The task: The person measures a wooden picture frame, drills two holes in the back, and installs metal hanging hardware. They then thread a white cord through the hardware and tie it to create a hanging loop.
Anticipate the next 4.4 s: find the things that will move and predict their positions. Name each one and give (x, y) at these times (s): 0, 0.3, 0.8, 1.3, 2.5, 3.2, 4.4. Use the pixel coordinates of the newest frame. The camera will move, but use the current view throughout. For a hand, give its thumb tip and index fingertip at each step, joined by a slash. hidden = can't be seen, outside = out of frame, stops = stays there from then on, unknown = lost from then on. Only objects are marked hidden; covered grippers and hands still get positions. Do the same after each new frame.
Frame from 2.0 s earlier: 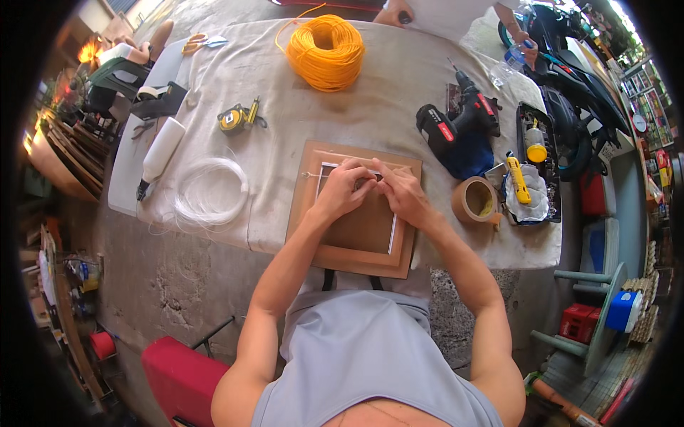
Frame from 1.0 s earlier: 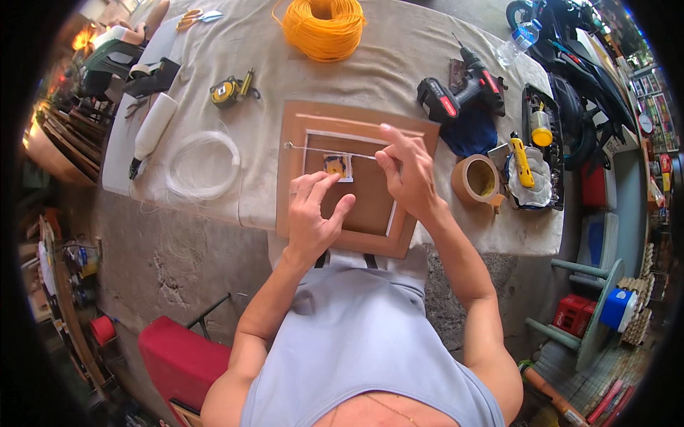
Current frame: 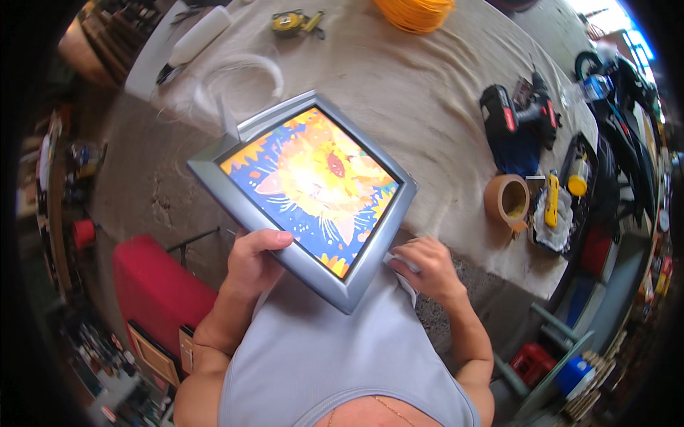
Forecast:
gray picture frame with orange cat painting: (310, 192) (288, 192) (188, 214) (189, 406) (251, 356) (248, 360) (258, 365)
picture frame with white dog painting: (155, 353) (155, 353) (155, 353) (155, 353) (155, 353) (155, 353) (139, 353)
left hand: (283, 236)/(290, 194) (227, 237)/(257, 186) (159, 289)/(162, 261) outside (270, 330)/(238, 355) (247, 326)/(216, 351) (137, 374)/(138, 360)
right hand: (397, 261)/(399, 253) (457, 173)/(459, 163) (418, 94)/(414, 96) (408, 106)/(403, 105) (407, 109)/(403, 108) (410, 111)/(407, 106) (444, 114)/(442, 112)

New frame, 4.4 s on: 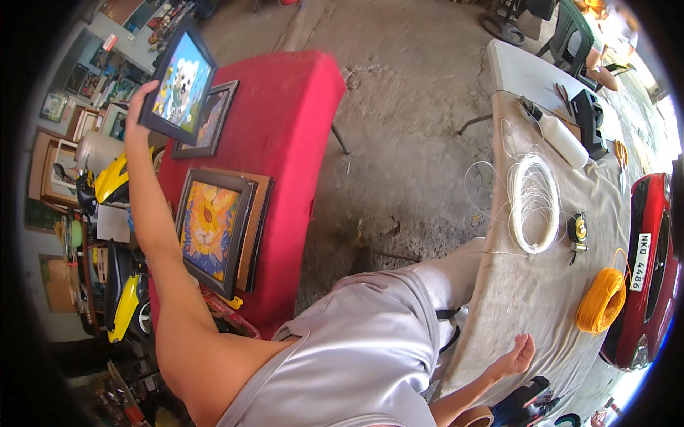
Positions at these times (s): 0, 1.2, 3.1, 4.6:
picture frame with white dog painting: (182, 83) (527, 343) (522, 338) (522, 338)
yellow and black tape measure: (578, 227) (578, 227) (467, 334) (499, 310)
small yellow and black screwdriver: (578, 247) (578, 247) (439, 349) (454, 380)
left hand: (153, 82)/(170, 80) (475, 306)/(494, 327) (447, 337)/(477, 332) (493, 296)/(500, 293)
right hand: (525, 337)/(526, 334) (484, 369)/(500, 372) (460, 354)/(459, 349) (468, 373)/(470, 375)

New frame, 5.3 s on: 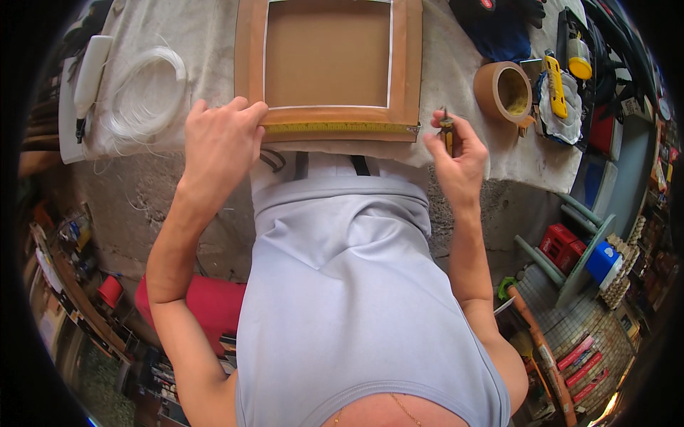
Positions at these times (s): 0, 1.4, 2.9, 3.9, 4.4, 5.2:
yellow and black tape measure: (273, 128) (274, 128) (276, 9) outside outside outside
small yellow and black screwdriver: (447, 133) (379, 141) (458, 24) outside outside outside
left hand: (257, 127)/(255, 119) (259, 127)/(258, 117) (260, 12)/(250, 9) outside stops
right hand: (430, 133)/(436, 114) (385, 154)/(388, 135) (437, 27)/(447, 24) outside outside outside

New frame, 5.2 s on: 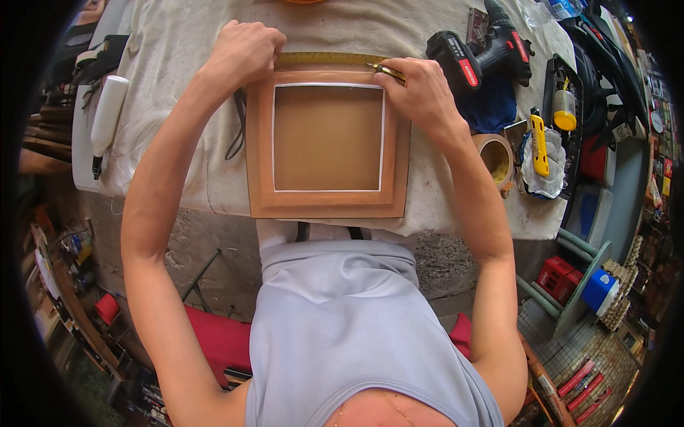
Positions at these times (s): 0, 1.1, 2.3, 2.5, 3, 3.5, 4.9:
yellow and black tape measure: (289, 58) (287, 62) (181, 68) (168, 70) stops
small yellow and black screwdriver: (389, 73) hidden (230, 49) (237, 47) stops
left hand: (264, 54)/(265, 54) (269, 55)/(269, 57) (192, 41)/(172, 33) (183, 50)/(166, 44) (335, 19)/outside (577, 82)/(578, 72) (561, 113)/(561, 116)
right hand: (378, 75)/(387, 69) (381, 64)/(383, 62) (239, 60)/(240, 43) (466, 59)/(466, 45) (562, 129)/(563, 120) (561, 129)/(563, 115) (562, 133)/(566, 129)

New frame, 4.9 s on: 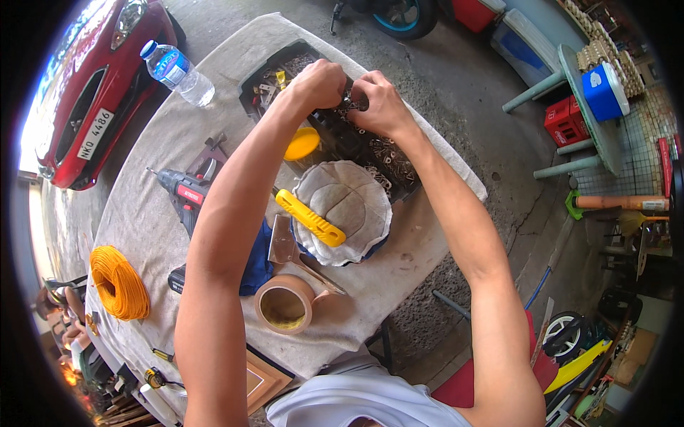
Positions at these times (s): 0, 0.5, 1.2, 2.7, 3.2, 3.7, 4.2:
left hand: (331, 95)/(337, 93) (340, 92)/(344, 85) (344, 90)/(346, 85) (339, 92)/(342, 87) (346, 83)/(343, 84) (323, 60)/(327, 63) (212, 369)/(210, 367)
right hand: (352, 113)/(355, 96) (351, 99)/(352, 87) (355, 92)/(356, 87) (357, 86)/(363, 82) (360, 82)/(364, 79) (358, 81)/(361, 79) (378, 65)/(378, 64)

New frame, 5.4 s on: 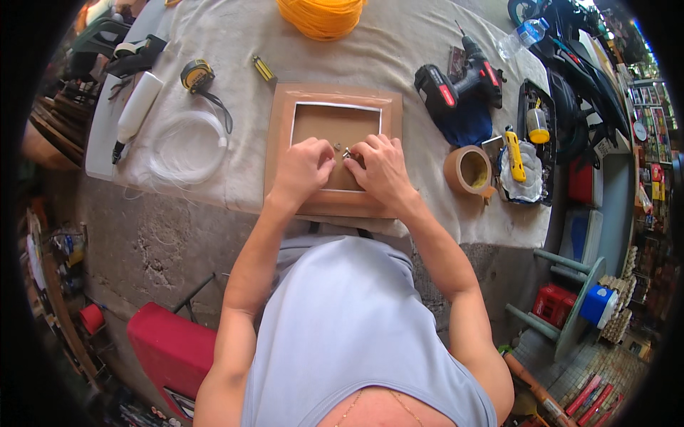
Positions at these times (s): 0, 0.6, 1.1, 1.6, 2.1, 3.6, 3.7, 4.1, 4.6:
black and red cordless drill: (465, 82) (465, 82) (465, 82) (465, 82) (465, 82) (487, 98) (498, 115) (492, 191) (456, 266)
small metal hanger with screw: (332, 160) (346, 161) (311, 163) (333, 166) (339, 170) (355, 214) stops
left hand: (331, 161)/(329, 157) (346, 166)/(348, 156) (310, 163)/(313, 155) (327, 161)/(327, 155) (334, 175)/(334, 169) (349, 217)/(351, 214) stops
right hand: (349, 164)/(356, 158) (348, 170)/(351, 161) (351, 162)/(343, 153) (335, 172)/(338, 167) (340, 176)/(341, 172) (484, 100)/(480, 90) (490, 110)/(484, 95) (475, 204)/(476, 167) (452, 289)/(451, 254)

